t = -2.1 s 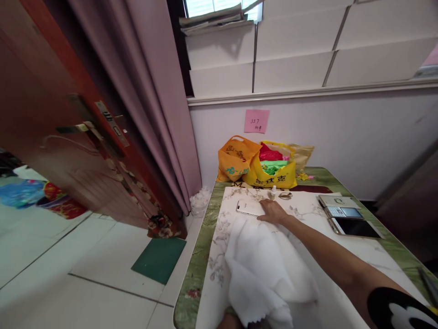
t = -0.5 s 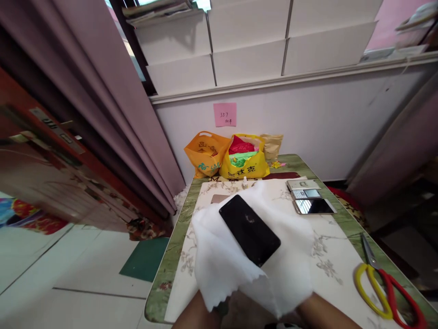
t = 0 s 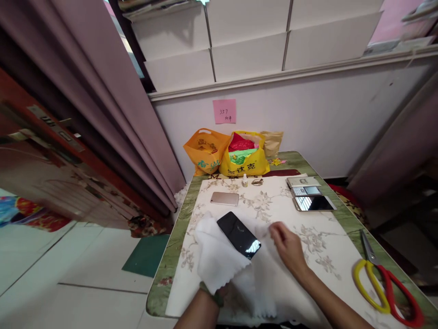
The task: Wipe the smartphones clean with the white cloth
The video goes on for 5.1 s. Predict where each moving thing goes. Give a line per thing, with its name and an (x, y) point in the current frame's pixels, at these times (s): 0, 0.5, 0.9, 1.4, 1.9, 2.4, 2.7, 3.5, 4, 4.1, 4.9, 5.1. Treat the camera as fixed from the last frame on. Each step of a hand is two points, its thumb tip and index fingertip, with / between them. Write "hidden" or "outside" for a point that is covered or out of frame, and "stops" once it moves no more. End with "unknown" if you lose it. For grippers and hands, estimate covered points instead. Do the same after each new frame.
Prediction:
white smartphone with black screen: hidden (272, 223) (239, 220) (233, 224) (236, 223) (240, 226) stops
white cloth: hidden (232, 267) (247, 272) stops
small white spray bottle: (244, 181) (244, 181) (244, 181) (244, 180) (257, 193) (257, 216) (252, 220) (252, 222) (255, 234) (256, 233) (257, 235) (255, 224)
right hand: (272, 231)/(272, 234) (282, 228)/(282, 237) (250, 224)/(250, 234) (245, 183)/(250, 179) (256, 186)/(251, 180) (254, 219)/(253, 204) (248, 225)/(246, 212) (249, 228)/(246, 215) (252, 243)/(248, 228) (251, 241)/(249, 227) (252, 229)/(246, 217) (250, 230)/(247, 218)

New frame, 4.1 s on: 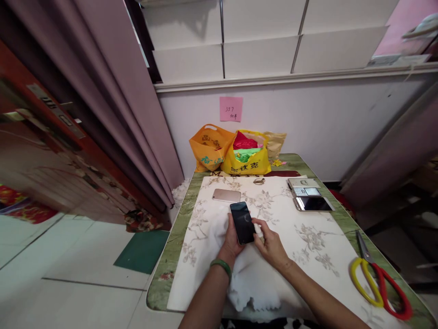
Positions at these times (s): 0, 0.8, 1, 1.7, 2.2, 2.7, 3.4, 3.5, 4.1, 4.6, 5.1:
small white spray bottle: (258, 230) (261, 231) (259, 221) (255, 221) (258, 228) (264, 223) (262, 225) (262, 224) (260, 227) (265, 219) (260, 226)
left hand: (231, 214)/(248, 214) (233, 214)/(250, 216) (233, 213)/(248, 215) (233, 213)/(248, 214) (232, 213)/(249, 213) (237, 217)/(246, 220) (240, 218)/(245, 211) (240, 218)/(245, 211) (237, 216)/(246, 214) (245, 221)/(247, 214) (236, 215)/(247, 216)
right hand: (256, 236)/(254, 223) (259, 224)/(252, 213) (256, 225)/(253, 214) (253, 224)/(250, 213) (257, 234)/(253, 220) (262, 226)/(262, 212) (259, 227)/(257, 215) (260, 227)/(258, 215) (258, 231)/(255, 217) (263, 224)/(261, 209) (260, 229)/(256, 219)

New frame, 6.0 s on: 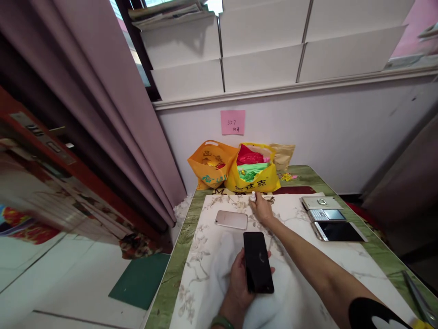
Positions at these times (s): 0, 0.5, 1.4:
white smartphone with black screen: (258, 262) (253, 254) (249, 285)
white cloth: (260, 303) (260, 303) (301, 305)
left hand: (246, 248)/(259, 247) (242, 247)/(255, 241) (228, 274)/(248, 258)
right hand: (251, 201)/(254, 195) (286, 267)/(287, 261) (351, 290)/(346, 291)

